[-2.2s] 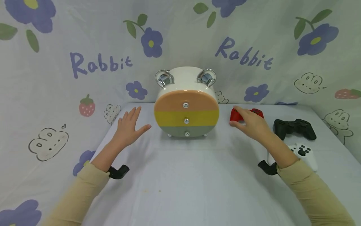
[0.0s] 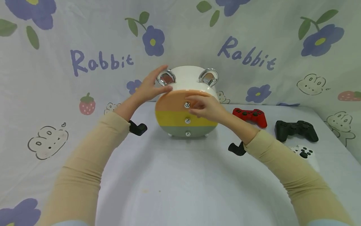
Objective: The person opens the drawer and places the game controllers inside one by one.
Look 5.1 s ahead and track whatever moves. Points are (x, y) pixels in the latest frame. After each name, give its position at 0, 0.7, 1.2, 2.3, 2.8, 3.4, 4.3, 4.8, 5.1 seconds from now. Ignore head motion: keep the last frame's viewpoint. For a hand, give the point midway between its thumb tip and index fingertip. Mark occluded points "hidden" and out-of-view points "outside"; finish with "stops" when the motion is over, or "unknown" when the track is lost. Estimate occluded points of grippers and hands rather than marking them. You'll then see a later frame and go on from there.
orange drawer: (187, 102) (187, 102) (187, 103) (187, 115) (187, 120) (187, 125) stops
right hand: (181, 106) (177, 108) (177, 108) (177, 126) (178, 132) (178, 141) (177, 146) (180, 146) (194, 132)

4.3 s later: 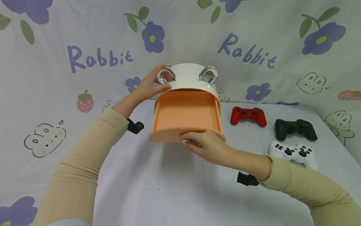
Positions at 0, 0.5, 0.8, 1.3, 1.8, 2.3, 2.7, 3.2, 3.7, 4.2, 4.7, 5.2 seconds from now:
red game controller: (248, 114) (248, 114) (248, 114) (248, 114) (248, 114) (248, 114) (248, 114) (248, 114) (247, 114) (247, 115) (247, 119) (246, 122)
right hand: (176, 145) (180, 145) (194, 131) (215, 100) (231, 81) (239, 89) (240, 97) (240, 107) (240, 113) (240, 116) (240, 119) (239, 121)

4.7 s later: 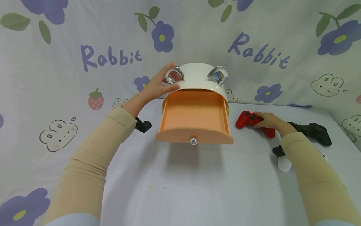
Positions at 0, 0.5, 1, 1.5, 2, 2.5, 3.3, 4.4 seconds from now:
red game controller: (256, 121) (255, 124) (256, 123) (261, 118) (262, 108) (263, 100) (247, 95) (218, 98)
right hand: (248, 120) (247, 123) (247, 122) (252, 117) (253, 106) (253, 97) (236, 93) (208, 97)

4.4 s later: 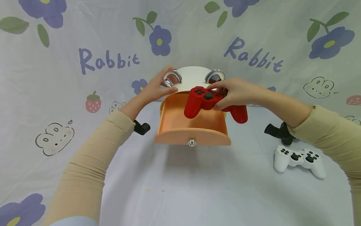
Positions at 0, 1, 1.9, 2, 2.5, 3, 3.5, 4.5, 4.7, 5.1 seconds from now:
red game controller: (216, 100) (195, 109) stops
right hand: (206, 99) (186, 109) (183, 111) (183, 110) (183, 110) (184, 110) (186, 113) (184, 154) (183, 151) (183, 147)

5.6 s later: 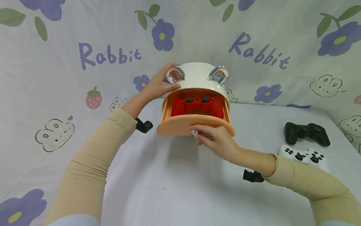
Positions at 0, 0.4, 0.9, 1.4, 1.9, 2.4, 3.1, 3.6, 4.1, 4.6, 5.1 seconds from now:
orange drawer: (195, 121) (195, 115) (195, 109) (196, 104) (196, 101) stops
right hand: (187, 135) (186, 127) (186, 116) (187, 109) (188, 105) (188, 104) (194, 112) (189, 122) (187, 121) (186, 122) (186, 124)

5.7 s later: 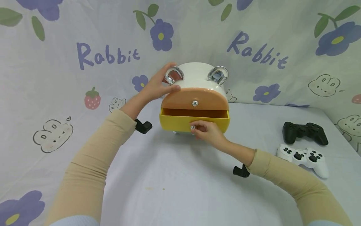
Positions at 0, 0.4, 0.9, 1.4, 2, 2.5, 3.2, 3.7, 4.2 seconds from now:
yellow drawer: (194, 124) (194, 126) (194, 131) (193, 135) (193, 138) stops
right hand: (185, 130) (185, 134) (185, 141) (184, 148) (185, 153) (185, 155) (191, 156) (228, 135) (270, 128)

